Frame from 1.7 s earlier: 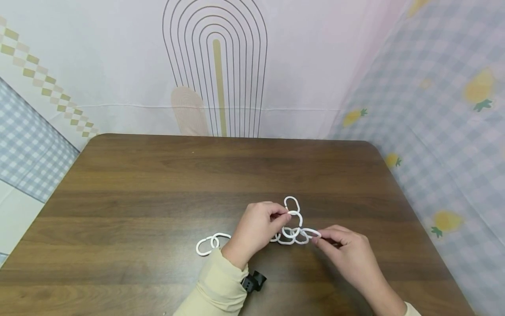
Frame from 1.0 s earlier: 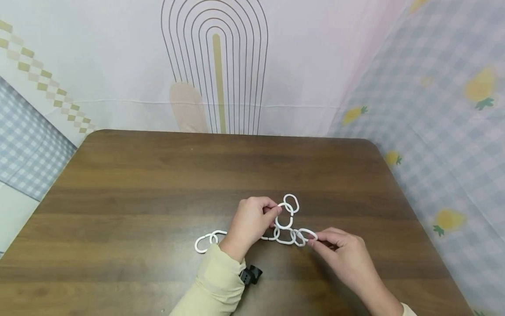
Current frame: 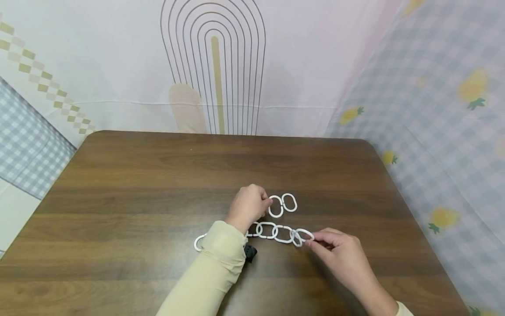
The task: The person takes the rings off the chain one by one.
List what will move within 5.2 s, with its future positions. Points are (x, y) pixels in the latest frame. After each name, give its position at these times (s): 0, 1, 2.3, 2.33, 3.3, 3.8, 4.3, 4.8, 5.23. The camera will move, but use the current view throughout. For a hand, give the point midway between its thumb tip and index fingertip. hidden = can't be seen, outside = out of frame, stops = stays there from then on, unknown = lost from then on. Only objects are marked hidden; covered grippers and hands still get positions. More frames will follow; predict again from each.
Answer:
left hand: (272, 204) (272, 200) (272, 197) (272, 197) (282, 206) (288, 224) (290, 230) (295, 235) (296, 234)

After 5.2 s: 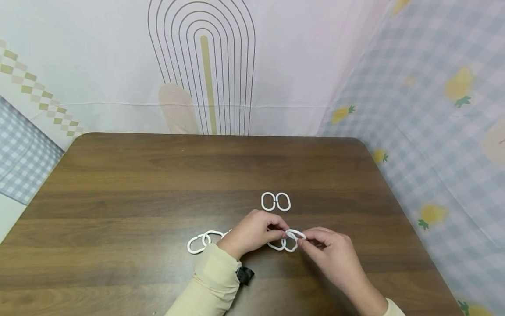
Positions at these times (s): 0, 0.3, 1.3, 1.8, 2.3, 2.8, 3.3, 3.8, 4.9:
white plastic ring: (296, 234) (297, 235) (299, 243) (298, 243) (300, 242) (302, 241) (304, 239) (307, 227) (303, 206)
white plastic ring: (290, 242) (289, 242) (286, 236) (285, 235) (285, 236) (286, 234) (285, 232) (278, 227) (279, 227)
left hand: (289, 234) (289, 234) (285, 227) (284, 227) (284, 228) (285, 227) (282, 225) (277, 220) (277, 221)
right hand: (300, 241) (301, 242) (303, 248) (302, 249) (304, 249) (306, 248) (307, 247) (311, 232) (309, 207)

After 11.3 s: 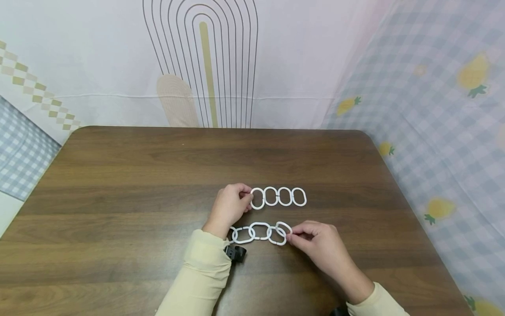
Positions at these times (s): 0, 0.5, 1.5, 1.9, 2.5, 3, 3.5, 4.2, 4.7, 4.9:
left hand: (254, 195) (255, 194) (253, 193) (253, 194) (262, 198) (277, 222) (279, 227) (274, 221) (271, 219) (270, 219)

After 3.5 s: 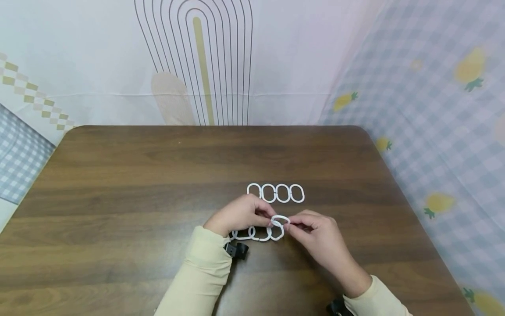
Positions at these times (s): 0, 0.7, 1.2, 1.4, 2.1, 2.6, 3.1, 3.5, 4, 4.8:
white plastic ring: (281, 221) (282, 228) (282, 231) (282, 230) (284, 228) (286, 227) (285, 224) (292, 219) (301, 209) (309, 199)
left hand: (277, 224) (272, 218) (269, 216) (269, 216) (269, 216) (269, 216) (267, 215) stops
right hand: (286, 225) (287, 231) (287, 235) (287, 234) (290, 232) (292, 230) (293, 227) (299, 221) (307, 206) (315, 196)

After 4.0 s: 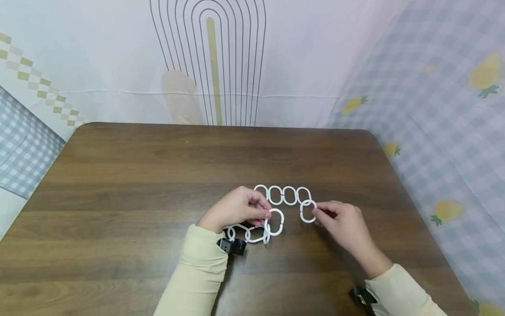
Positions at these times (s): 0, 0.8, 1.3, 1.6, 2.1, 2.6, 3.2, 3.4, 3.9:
white plastic ring: (309, 212) (316, 201) (318, 198) stops
right hand: (315, 209) (322, 199) stops

